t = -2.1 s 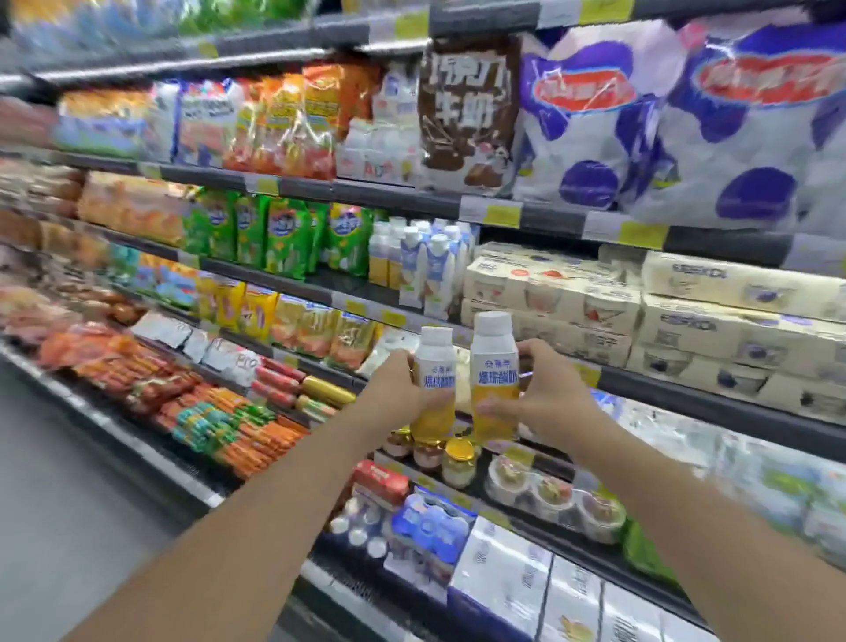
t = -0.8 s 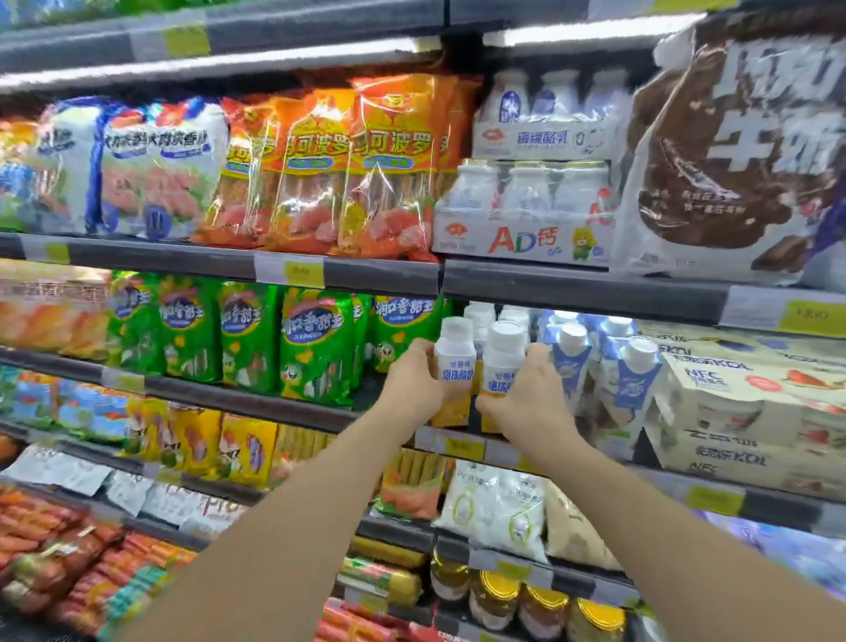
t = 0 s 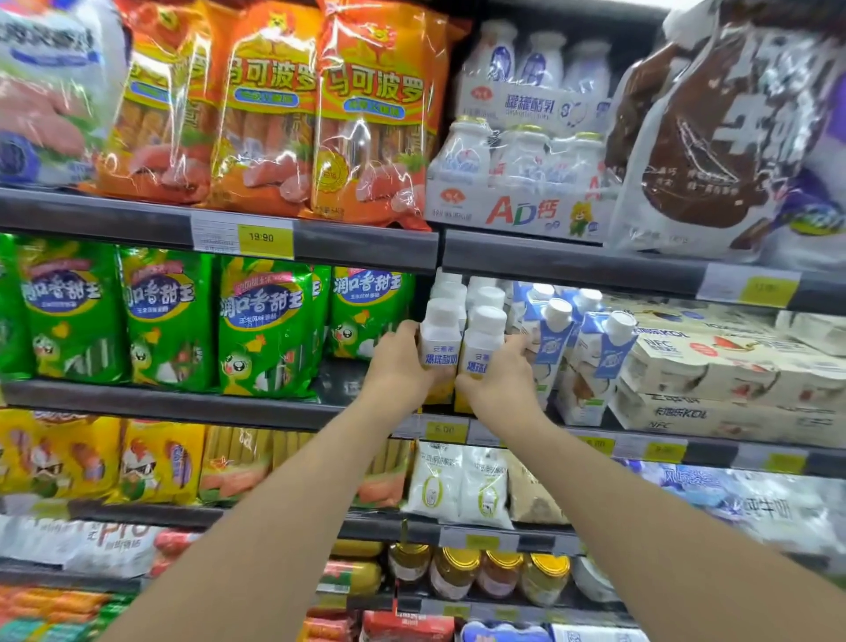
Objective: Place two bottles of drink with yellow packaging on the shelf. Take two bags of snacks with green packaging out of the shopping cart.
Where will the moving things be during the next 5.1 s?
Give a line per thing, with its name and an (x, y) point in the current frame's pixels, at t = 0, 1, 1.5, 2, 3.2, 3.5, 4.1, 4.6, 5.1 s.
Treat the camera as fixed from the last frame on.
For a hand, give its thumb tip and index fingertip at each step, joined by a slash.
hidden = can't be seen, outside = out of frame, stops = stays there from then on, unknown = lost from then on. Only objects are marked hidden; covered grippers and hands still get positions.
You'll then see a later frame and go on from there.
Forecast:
yellow and white drink bottle: (440, 351) (451, 352) (450, 352) (470, 361) hidden hidden hidden hidden hidden
yellow and white drink bottle: (481, 357) (493, 363) (496, 363) (511, 373) hidden hidden hidden hidden hidden
left hand: (453, 371)/(426, 335) (459, 368)/(439, 345) (460, 380)/(433, 351) (549, 454)/(498, 418) outside outside outside outside outside
right hand: (459, 374)/(497, 342) (470, 375)/(499, 387) (472, 382)/(503, 399) (603, 446)/(633, 459) outside unknown

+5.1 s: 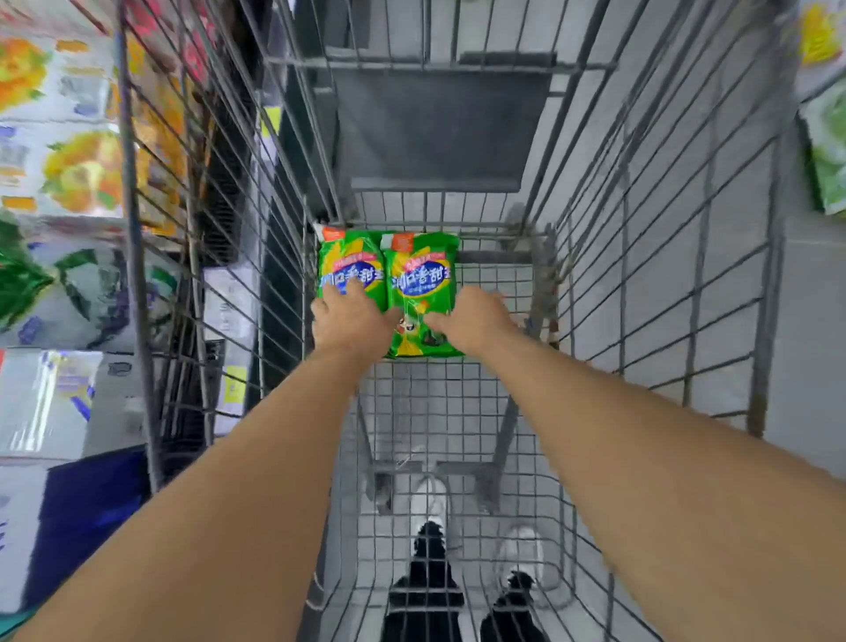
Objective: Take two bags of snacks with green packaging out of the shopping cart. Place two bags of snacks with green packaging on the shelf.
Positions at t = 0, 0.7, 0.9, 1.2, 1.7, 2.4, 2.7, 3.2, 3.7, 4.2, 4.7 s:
green snack bag: (352, 285) (358, 287) (367, 292) (381, 292) (390, 307) (363, 270) hidden hidden hidden hidden hidden
green snack bag: (422, 293) (427, 293) (446, 315) (450, 314) (461, 324) (508, 250) hidden hidden hidden hidden hidden
left hand: (395, 307)/(347, 281) (401, 320)/(374, 295) (391, 307)/(331, 292) (400, 302)/(369, 310) (409, 317)/(386, 321) (407, 294)/(367, 276) unknown
right hand: (426, 317)/(456, 326) (427, 308)/(438, 307) (446, 335)/(469, 319) (439, 316)/(484, 313) (442, 327)/(480, 323) (476, 268)/(512, 250) unknown

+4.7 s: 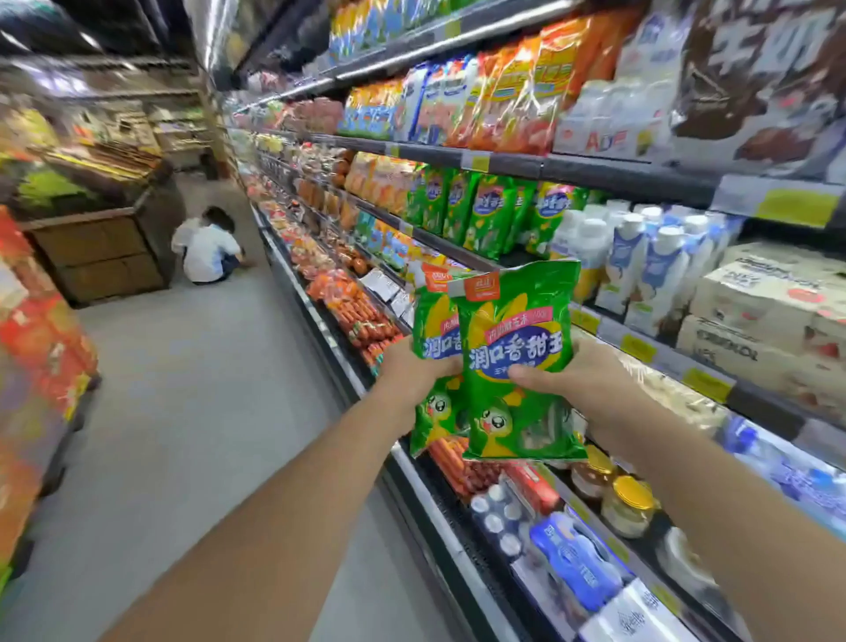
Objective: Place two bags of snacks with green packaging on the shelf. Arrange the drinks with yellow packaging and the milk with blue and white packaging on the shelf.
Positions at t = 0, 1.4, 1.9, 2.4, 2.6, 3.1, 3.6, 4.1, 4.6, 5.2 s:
green snack bag: (442, 357) (510, 229) (535, 229) (526, 217) (528, 215) hidden hidden hidden hidden hidden
green snack bag: (520, 361) (510, 261) (505, 247) (485, 244) (488, 238) (507, 229) (521, 229) (525, 231) (519, 228) (519, 228)
left hand: (472, 366)/(457, 350) (507, 220)/(494, 223) (533, 219)/(533, 214) (498, 225)/(512, 222) (501, 228)/(507, 231) (495, 211)/(488, 231) (499, 248)/(484, 238) (502, 249)/(485, 242) (524, 254)/(532, 244) (551, 277)/(554, 250)
right hand: (505, 376)/(513, 356) (496, 261)/(510, 256) (492, 247)/(512, 246) (473, 241)/(497, 243) (478, 237)/(499, 237) (490, 210)/(523, 224) (511, 214)/(534, 226) (522, 241)/(551, 231) (538, 260)/(547, 276) (563, 284)/(582, 299)

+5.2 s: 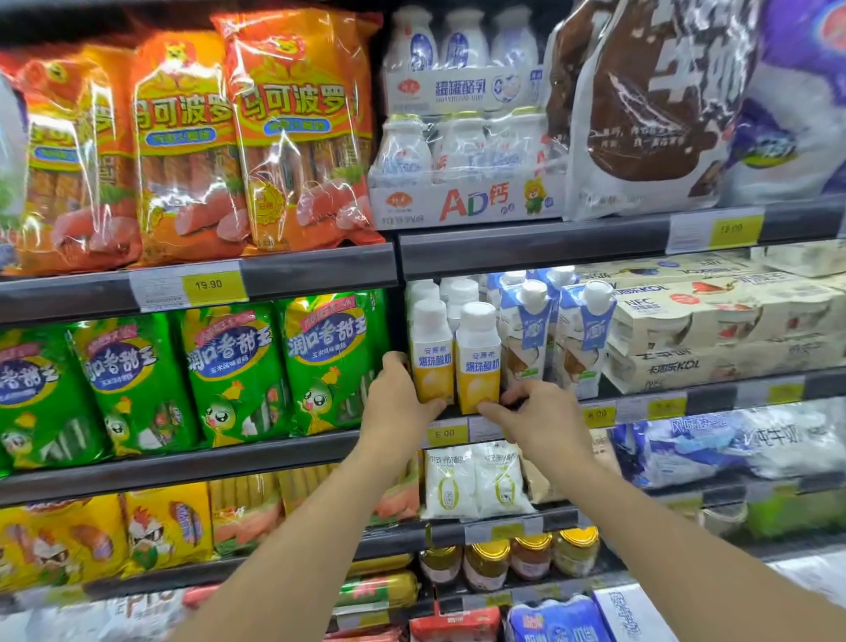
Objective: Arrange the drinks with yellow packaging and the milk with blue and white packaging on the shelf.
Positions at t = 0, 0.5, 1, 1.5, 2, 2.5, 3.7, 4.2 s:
left hand: (447, 400)/(412, 362) (448, 402)/(418, 366) (447, 408)/(420, 370) (446, 408)/(417, 369) (504, 426)/(483, 394) (557, 393)/(503, 362) (544, 369)/(513, 380) (547, 373)/(517, 381)
right hand: (478, 401)/(501, 402) (477, 400)/(497, 399) (477, 396)/(498, 400) (476, 402)/(499, 403) (565, 398)/(587, 405) (590, 390)/(593, 382) (579, 386)/(586, 398) (572, 381)/(584, 396)

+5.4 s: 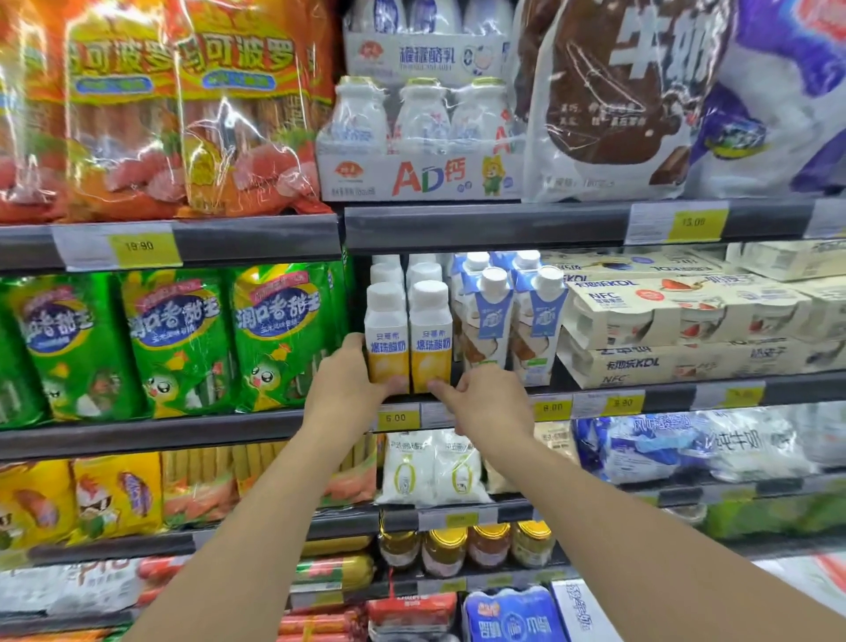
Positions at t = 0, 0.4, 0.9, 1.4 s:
left hand: (408, 378)/(376, 346) (396, 368)/(367, 348) (491, 369)/(461, 386) (496, 378)/(469, 395)
right hand: (429, 374)/(459, 416) (486, 376)/(517, 422) (534, 372)/(562, 422) (536, 374)/(563, 416)

